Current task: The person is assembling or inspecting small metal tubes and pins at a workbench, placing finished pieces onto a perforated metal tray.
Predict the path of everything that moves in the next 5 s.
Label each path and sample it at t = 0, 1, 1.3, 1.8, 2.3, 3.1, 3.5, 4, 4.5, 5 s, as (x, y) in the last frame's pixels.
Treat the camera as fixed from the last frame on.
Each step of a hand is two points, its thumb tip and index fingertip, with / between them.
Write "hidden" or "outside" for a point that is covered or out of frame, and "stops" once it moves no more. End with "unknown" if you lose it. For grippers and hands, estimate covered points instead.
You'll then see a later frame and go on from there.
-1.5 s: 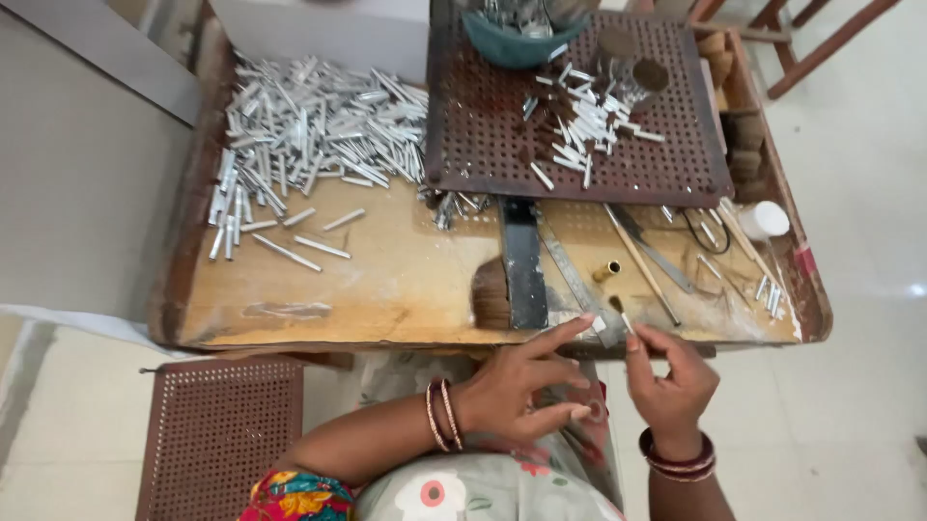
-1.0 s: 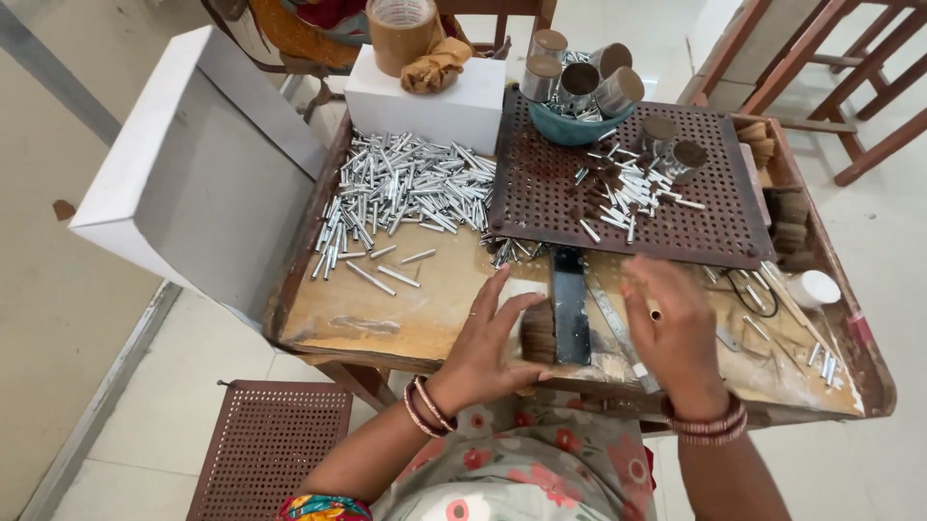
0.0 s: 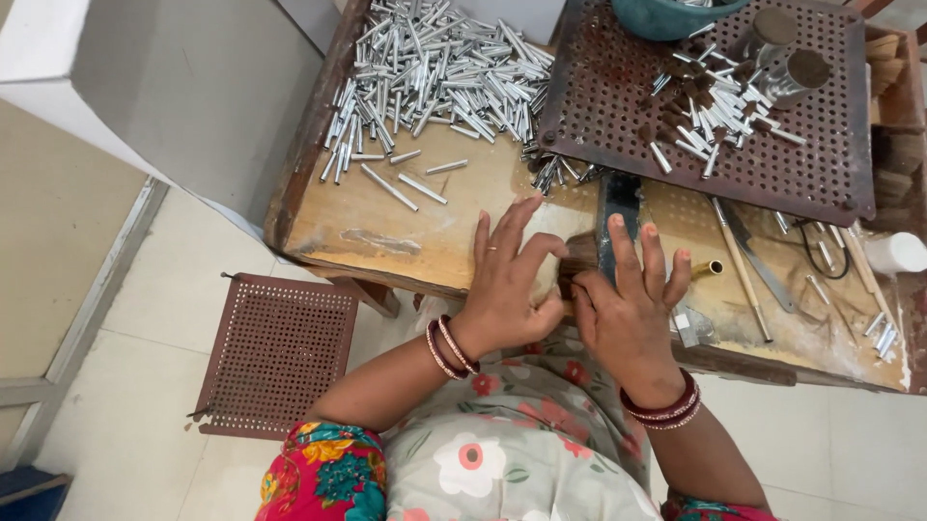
small brass cup: (707, 269) (707, 269) (707, 269) (707, 269) (707, 269) (720, 279) (717, 280) (717, 280) (716, 273) (733, 278)
small tuft of brown bristles: (568, 294) (623, 315) (631, 319) (666, 344) (669, 343) (723, 277) (725, 277) (728, 276) (724, 272) (736, 275)
left hand: (552, 293)/(558, 250) (623, 306)/(607, 315) (637, 314)/(625, 320) (653, 333)/(634, 342) (656, 336)/(634, 343) (714, 285)/(747, 232) (718, 279)/(749, 237) (702, 278)/(762, 191) (587, 234)/(574, 217) (580, 238)/(570, 226)
right hand: (579, 285)/(582, 285) (634, 312)/(641, 315) (633, 323)/(636, 305) (649, 357)/(657, 318) (713, 334)/(711, 328) (738, 273)/(737, 272) (729, 280)/(727, 275) (698, 317)/(780, 260) (704, 273)/(727, 264) (701, 272)/(727, 272)

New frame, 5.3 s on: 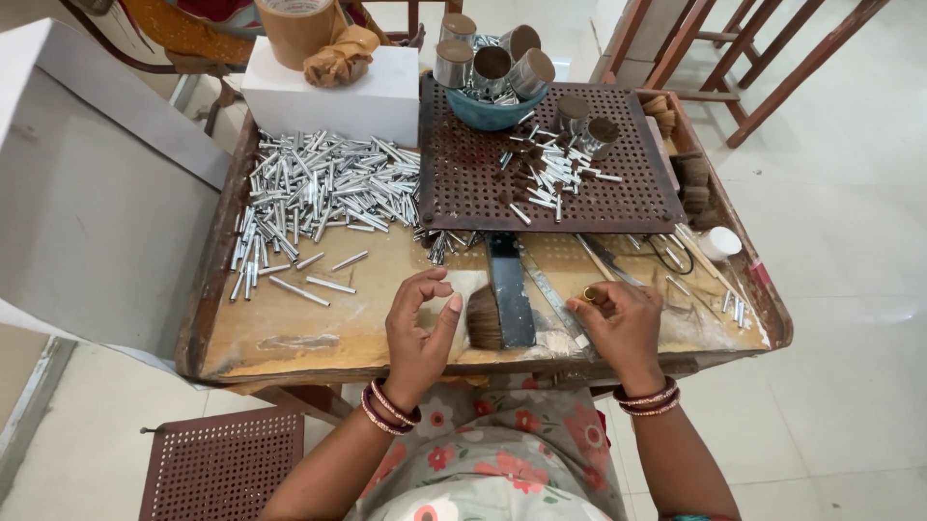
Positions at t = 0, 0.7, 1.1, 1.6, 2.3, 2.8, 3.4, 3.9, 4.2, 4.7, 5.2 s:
silver metal tube: (349, 260) (349, 260) (349, 260) (349, 260) (349, 260) (349, 260) (425, 309) (510, 363) stops
small tuft of brown bristles: (594, 292) (592, 291) (589, 297) (573, 344) (541, 355) (525, 355) (542, 336) (541, 364) (541, 369) (540, 377) (546, 369)
left hand: (455, 300)/(446, 292) (456, 306)/(446, 299) (463, 314)/(454, 305) (559, 340)/(558, 343) (526, 349)/(523, 354) (509, 347)/(508, 354) (376, 276)/(375, 266) (508, 370)/(508, 353) (512, 373)/(512, 359) stops
right hand: (568, 305)/(587, 302) (571, 303)/(591, 293) (584, 293)/(589, 293) (597, 343)/(591, 339) (533, 389)/(548, 331) (516, 345)/(526, 342) (552, 327)/(556, 325) (556, 359)/(549, 354) (550, 365)/(548, 357) (541, 379)/(542, 365) (551, 397)/(557, 343)

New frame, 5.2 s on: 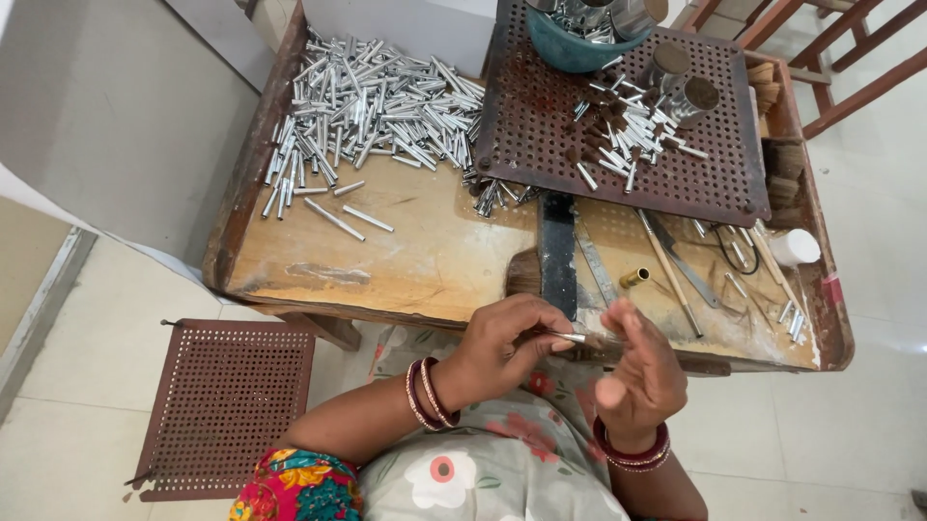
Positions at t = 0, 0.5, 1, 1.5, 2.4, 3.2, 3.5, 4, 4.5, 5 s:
silver metal tube: (571, 337) (584, 346) (589, 313) (530, 251) (612, 319) (568, 263) (533, 232) (530, 237) stops
wooden stick with metal tip: (671, 275) (671, 275) (671, 275) (673, 258) (619, 388) (677, 298) (727, 263) (704, 250) stops
left hand: (553, 339)/(561, 325) (567, 349)/(569, 333) (532, 296)/(544, 275) (516, 259)/(513, 254) (562, 308)/(571, 311) (538, 266)/(536, 258) (507, 238)/(500, 233) stops
right hand: (597, 372)/(611, 316) (583, 412)/(603, 326) (595, 326)/(601, 310) (672, 273)/(686, 274) (573, 343)/(593, 324) (646, 295)/(664, 270) (712, 271)/(689, 254) (685, 258)/(660, 250) stops

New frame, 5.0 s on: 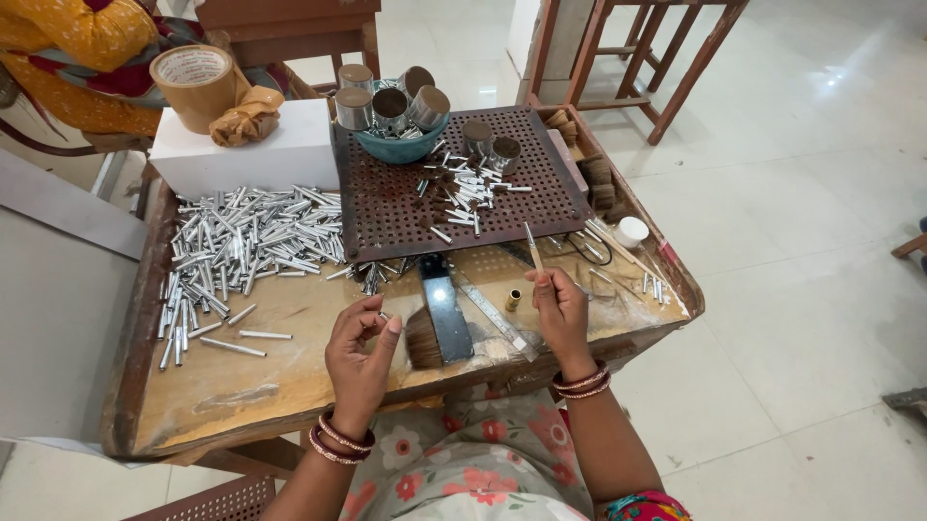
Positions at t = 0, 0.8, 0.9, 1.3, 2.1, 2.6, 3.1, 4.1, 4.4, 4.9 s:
silver metal tube: (385, 318) (384, 320) (385, 316) (400, 327) (441, 354) (469, 379) (459, 390) (477, 381) (488, 383) (476, 392)
wooden stick with metal tip: (539, 268) (545, 266) (544, 276) (482, 356) (545, 280) stops
left hand: (395, 322)/(390, 321) (394, 324)/(388, 324) (392, 324)/(393, 321) (399, 332)/(405, 331) (436, 359)/(447, 347) (448, 372)/(456, 364) (439, 370)/(447, 377) (473, 389)/(475, 391) (460, 376)/(467, 359) (455, 372)/(462, 374)
right hand: (541, 276)/(527, 279) (541, 278)/(528, 277) (543, 284)/(539, 266) (485, 365)/(485, 351) (504, 332)/(510, 315) (473, 384)/(477, 368) (461, 394)/(470, 386) (473, 417)/(475, 388) (482, 390)/(485, 371) (481, 397)/(486, 388)

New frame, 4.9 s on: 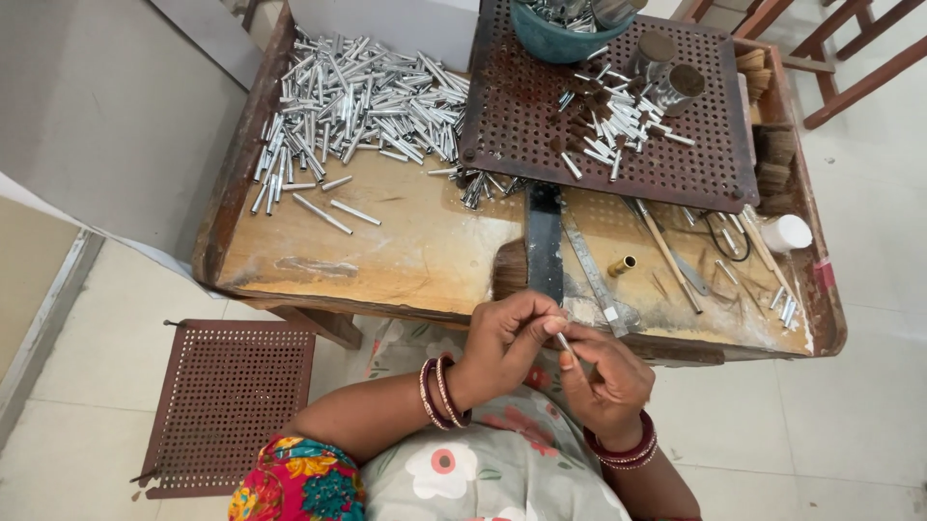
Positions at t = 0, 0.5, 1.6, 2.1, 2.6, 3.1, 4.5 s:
silver metal tube: (565, 344) (566, 339) (626, 345) (625, 328) hidden hidden hidden
left hand: (556, 318)/(559, 322) (558, 311)/(556, 320) (581, 395)/(569, 372) (580, 396)/(571, 372) (506, 309)/(510, 261) (472, 254)/(450, 209) (560, 313)/(556, 314)
right hand: (564, 350)/(571, 343) (567, 351)/(573, 345) (634, 357)/(633, 342) (635, 345)/(633, 326) (565, 282)/(568, 266) (516, 301)/(519, 290) (561, 327)/(572, 302)

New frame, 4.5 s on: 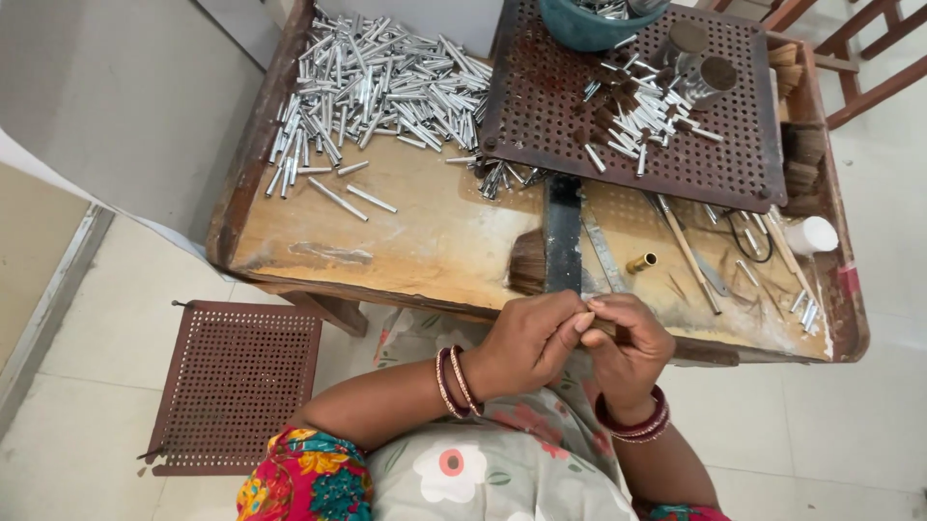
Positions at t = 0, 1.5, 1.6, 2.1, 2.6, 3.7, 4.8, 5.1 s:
small tuft of brown bristles: (601, 326) (660, 264) (664, 265) (655, 257) (649, 256) (649, 255) (651, 256) (664, 273)
left hand: (587, 319)/(580, 319) (642, 284)/(681, 194) (642, 283)/(683, 187) (559, 220)/(553, 225) (514, 208)/(511, 227) (500, 210)/(498, 208) (533, 228)/(529, 224) (600, 262)/(599, 229)
right hand: (584, 332)/(595, 306) (630, 321)/(678, 245) (629, 317)/(679, 250) (630, 266)/(649, 255) (628, 263)/(648, 258) (626, 260)/(647, 257) (651, 248)/(655, 252) (682, 275)/(674, 270)

